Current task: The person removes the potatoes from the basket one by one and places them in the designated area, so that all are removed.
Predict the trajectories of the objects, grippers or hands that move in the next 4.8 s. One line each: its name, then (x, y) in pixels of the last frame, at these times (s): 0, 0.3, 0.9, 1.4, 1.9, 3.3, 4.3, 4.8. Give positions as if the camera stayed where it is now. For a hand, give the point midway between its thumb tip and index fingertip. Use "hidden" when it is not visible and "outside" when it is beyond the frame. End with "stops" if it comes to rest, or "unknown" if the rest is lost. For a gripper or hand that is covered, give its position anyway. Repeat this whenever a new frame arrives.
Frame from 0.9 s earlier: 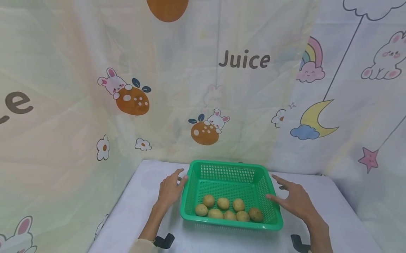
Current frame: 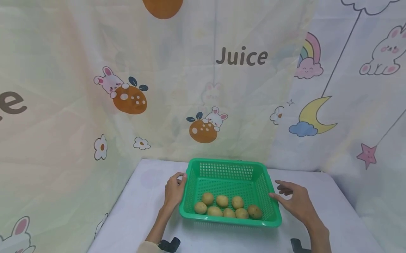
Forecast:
right hand: (274, 189) (274, 190) (271, 194) (265, 196) (258, 202) (256, 210) (254, 210) (252, 208)

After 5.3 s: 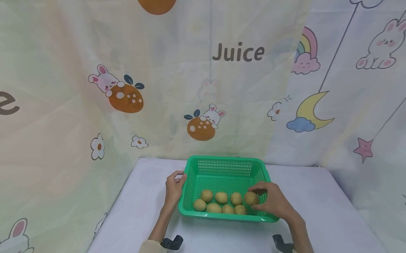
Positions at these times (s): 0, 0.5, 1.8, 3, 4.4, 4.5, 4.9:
darker brown potato: (251, 199) (254, 198) (270, 192) (282, 186) stops
right hand: (251, 200) (253, 199) (271, 193) (283, 188) stops

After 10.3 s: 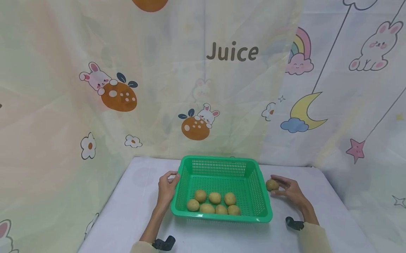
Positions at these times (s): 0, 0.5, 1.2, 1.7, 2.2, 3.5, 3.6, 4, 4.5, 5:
right hand: (273, 185) (278, 180) (283, 172) (275, 177) (268, 182) (248, 192) (247, 193) (243, 196) (241, 201) (239, 206)

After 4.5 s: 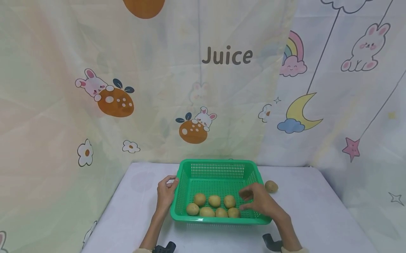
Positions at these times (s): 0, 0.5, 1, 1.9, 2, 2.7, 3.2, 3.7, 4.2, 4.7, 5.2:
pale yellow potato: (233, 213) (233, 213) (233, 213) (233, 213) (233, 213) (234, 212) (233, 212) (232, 209) (230, 204) (230, 200) (235, 198)
right hand: (240, 203) (239, 209) (237, 214) (234, 215) (234, 214) (235, 215) (235, 215) (233, 210) (231, 205) (231, 202) (237, 200)

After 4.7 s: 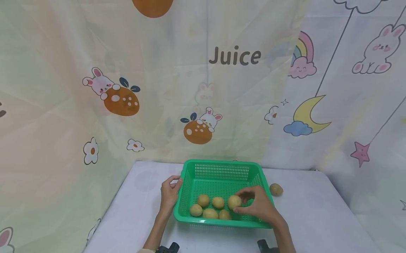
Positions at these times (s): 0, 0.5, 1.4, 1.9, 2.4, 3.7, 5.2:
pale yellow potato: (235, 202) (240, 200) (255, 197) (263, 196) (274, 198) (290, 198) (296, 194)
right hand: (236, 204) (242, 203) (257, 199) (266, 197) (277, 199) (295, 200) (299, 194)

